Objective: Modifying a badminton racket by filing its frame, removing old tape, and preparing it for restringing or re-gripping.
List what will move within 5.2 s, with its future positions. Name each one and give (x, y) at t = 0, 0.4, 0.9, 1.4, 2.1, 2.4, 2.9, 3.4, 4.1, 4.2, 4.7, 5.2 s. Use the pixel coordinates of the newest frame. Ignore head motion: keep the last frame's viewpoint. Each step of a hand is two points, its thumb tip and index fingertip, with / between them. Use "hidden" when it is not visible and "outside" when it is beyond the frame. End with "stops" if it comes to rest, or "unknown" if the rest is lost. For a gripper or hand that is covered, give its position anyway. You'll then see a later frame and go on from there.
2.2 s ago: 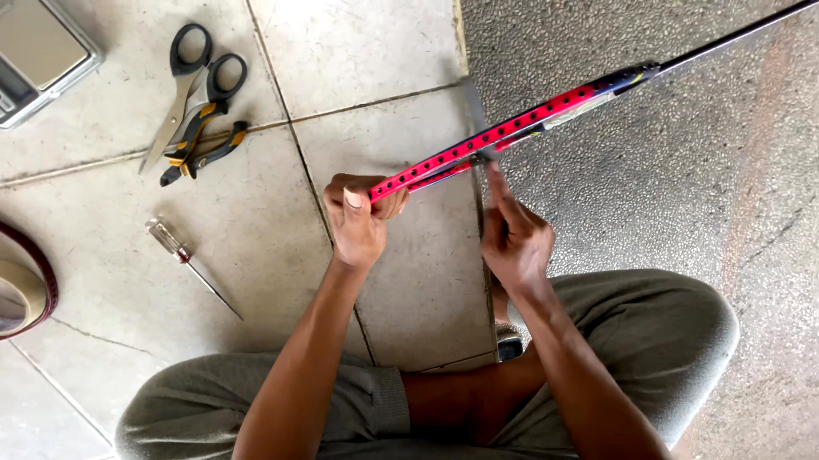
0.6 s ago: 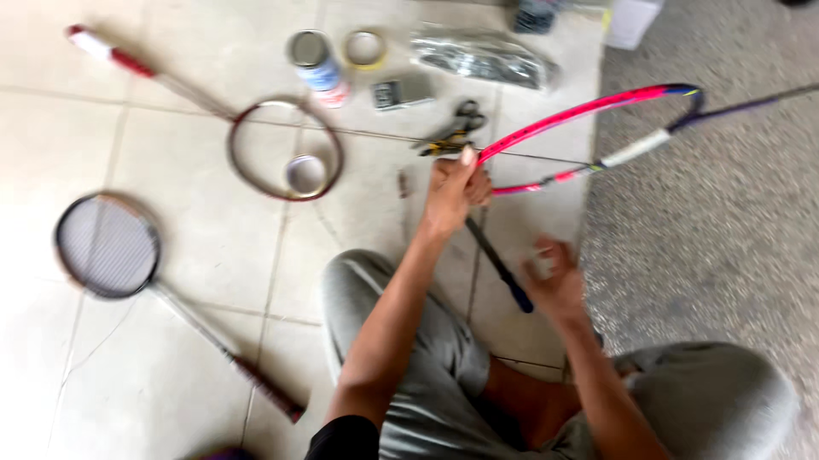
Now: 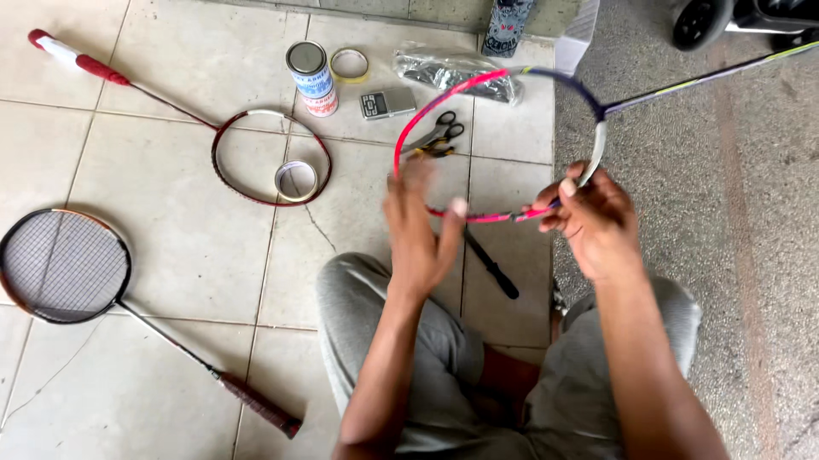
pink unstrung badminton racket with blue grip: (604, 110) (595, 120) (591, 114) (581, 123) (556, 121) (411, 64) (196, 108) (200, 100) (211, 95) (231, 99) stops
flat metal file with dark handle: (486, 259) (486, 259) (486, 259) (486, 259) (486, 259) (486, 259) (486, 259) (486, 259) (486, 259) (486, 259) (486, 244) (470, 241)
beige masking tape roll: (297, 181) (297, 181) (297, 181) (297, 181) (297, 181) (297, 181) (297, 181) (297, 181) (297, 181) (297, 181) (305, 162) (406, 174)
left hand: (457, 202)/(434, 166) (511, 202)/(482, 205) (515, 198)/(484, 199) (512, 197)/(486, 199) (482, 198)/(485, 189) (371, 188)/(390, 176) (233, 194)/(256, 203) (233, 180)/(243, 175) (231, 180)/(202, 192) (247, 161)/(223, 161) (329, 167)/(282, 149) (431, 184)/(397, 147)
right hand: (571, 186)/(571, 175) (572, 189)/(566, 189) (579, 189)/(573, 190) (567, 183)/(558, 192) (522, 190)/(530, 176) (494, 199)/(527, 174) (374, 207)/(381, 186) (335, 179)/(343, 159) (344, 172)/(354, 154) (354, 179)/(353, 160) (480, 249)/(491, 239) (491, 258)/(497, 257)

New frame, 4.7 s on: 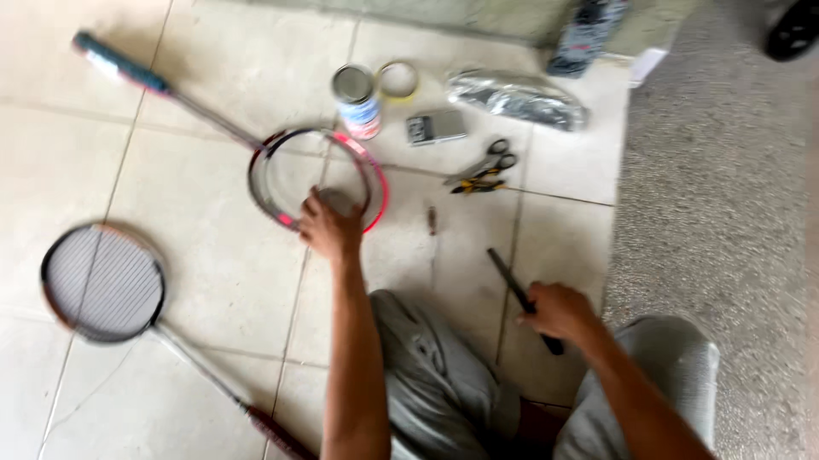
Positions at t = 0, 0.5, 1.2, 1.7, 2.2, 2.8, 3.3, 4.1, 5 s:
pink unstrung badminton racket with blue grip: (265, 149) (265, 149) (265, 149) (265, 149) (264, 145) (312, 181) stops
flat metal file with dark handle: (523, 299) (506, 293) (515, 258) (502, 235) stops
beige masking tape roll: (335, 204) (443, 237) (479, 238) stops
silver digital pocket scale: (436, 126) (436, 126) (436, 126) (436, 126) (436, 126) (436, 126) (471, 146) (553, 229) (534, 206)
dark red unstrung racket with red and white grip: (256, 148) (256, 148) (256, 148) (256, 148) (259, 146) (307, 183) stops
left hand: (360, 210)/(312, 191) (472, 253)/(438, 212) (509, 257)/(485, 214) (407, 217)/(393, 205) (373, 225)/(366, 205) (428, 150)/(425, 118) (501, 173)/(462, 157) (533, 210)/(554, 216) (513, 225)/(507, 182)
right hand: (520, 315)/(531, 301) (530, 319)/(536, 318) (521, 283)/(532, 275) (511, 255)/(518, 250) (503, 246)/(510, 240) (514, 226)/(513, 221) (525, 205)/(520, 202) (541, 262)/(560, 208) (531, 222)/(547, 206)

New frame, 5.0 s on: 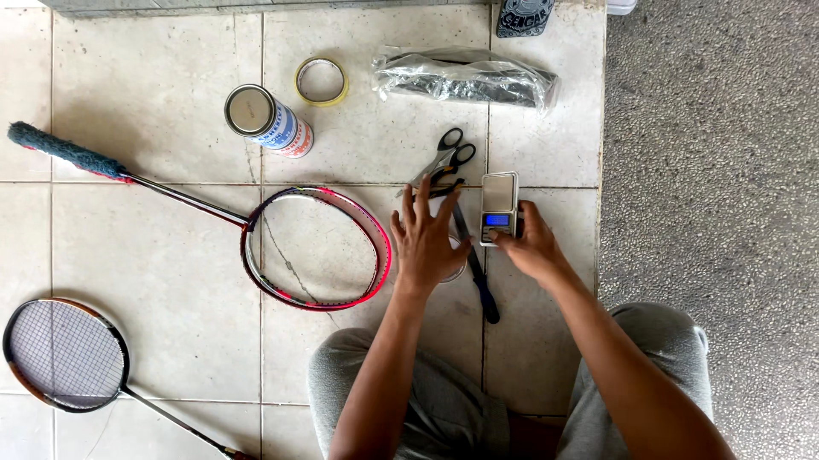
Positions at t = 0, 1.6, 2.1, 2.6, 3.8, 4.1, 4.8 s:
pink unstrung badminton racket with blue grip: (248, 224) (248, 224) (248, 224) (247, 226) (245, 218) (250, 217) (223, 212)
silver digital pocket scale: (499, 210) (491, 194) stops
right hand: (494, 233)/(514, 207) (537, 234)/(534, 212) (537, 243)/(533, 222) (516, 246)/(518, 226) (462, 305)/(479, 289) stops

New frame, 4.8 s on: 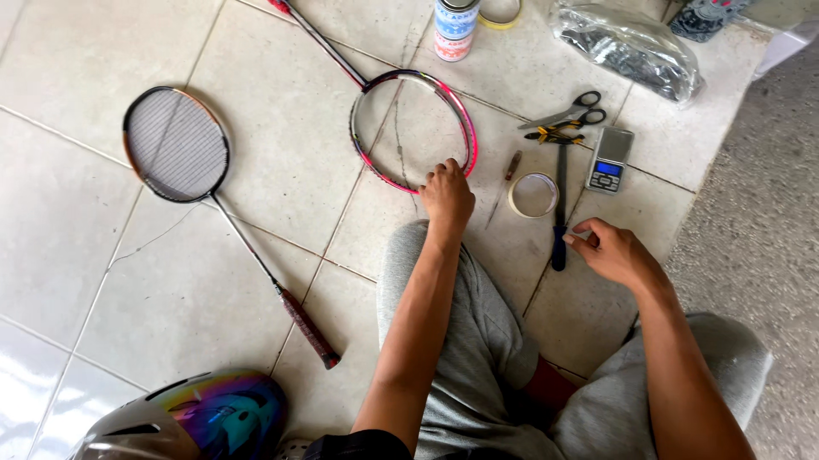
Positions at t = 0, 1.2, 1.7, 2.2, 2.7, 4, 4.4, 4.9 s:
pink unstrung badminton racket with blue grip: (366, 87) (351, 83) (289, 95) (443, 172) (568, 235) outside outside hidden
left hand: (455, 189)/(454, 175) (482, 149)/(471, 177) (268, 364)/(330, 375) unknown
right hand: (571, 238)/(577, 234) (569, 235)/(576, 235) (552, 229)/(565, 196) (581, 261)/(485, 228) (628, 252)/(612, 242) outside unknown

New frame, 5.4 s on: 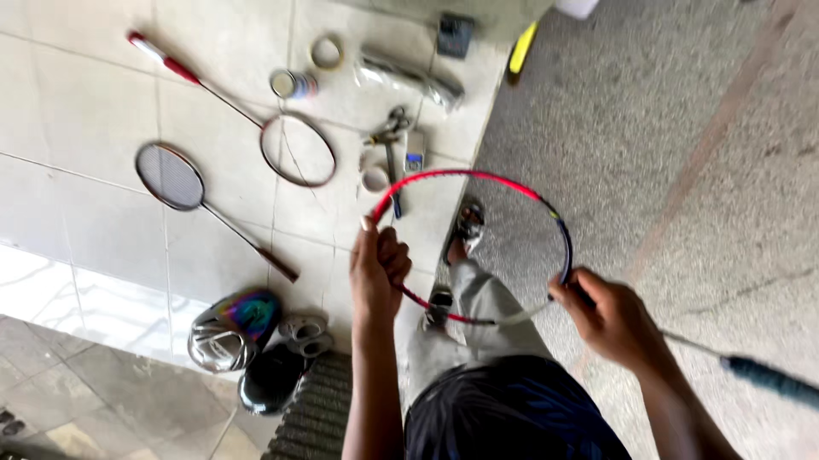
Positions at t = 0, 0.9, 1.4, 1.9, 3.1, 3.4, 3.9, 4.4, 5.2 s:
pink unstrung badminton racket with blue grip: (566, 284) (588, 342) (630, 371) (648, 357) outside outside outside outside outside
left hand: (366, 222)/(387, 205) (385, 242)/(394, 248) (438, 201)/(450, 208) (500, 179)/(504, 161) (662, 153)/(631, 150) (739, 96)/(736, 88) outside outside outside
right hand: (555, 293)/(557, 296) (593, 360)/(593, 346) (586, 377)/(583, 352) (616, 368)/(630, 337) (787, 335)/(763, 338) outside outside outside outside

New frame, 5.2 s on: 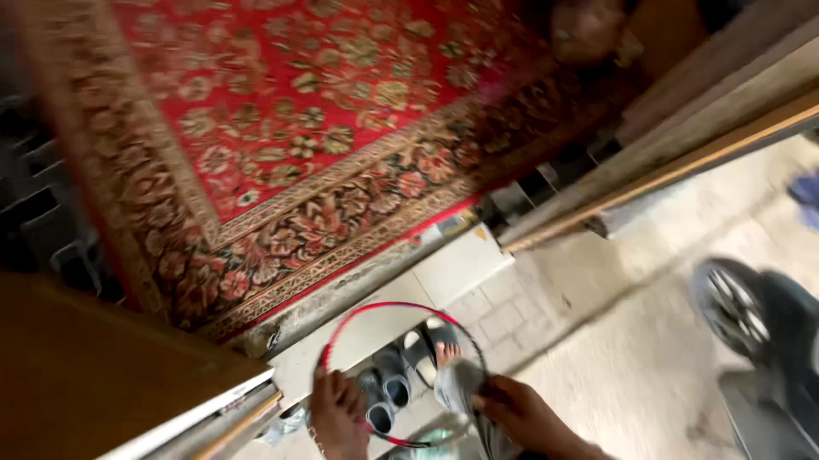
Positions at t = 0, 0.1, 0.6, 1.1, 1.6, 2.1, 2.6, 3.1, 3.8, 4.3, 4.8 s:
pink unstrung badminton racket with blue grip: (480, 396) (474, 384) (528, 342) (612, 289) (605, 155) (639, 75) outside outside outside outside outside
left hand: (320, 367)/(335, 397) (308, 379)/(313, 357) (358, 346)/(374, 337) (442, 213)/(453, 205) (477, 118)/(467, 107) (486, 37)/(514, 63) outside outside outside outside outside
right hand: (475, 399)/(482, 405) (466, 392)/(479, 398) (525, 337)/(543, 350) (591, 304)/(584, 298) (585, 168)/(580, 163) (622, 91)/(611, 85) outside outside outside outside outside

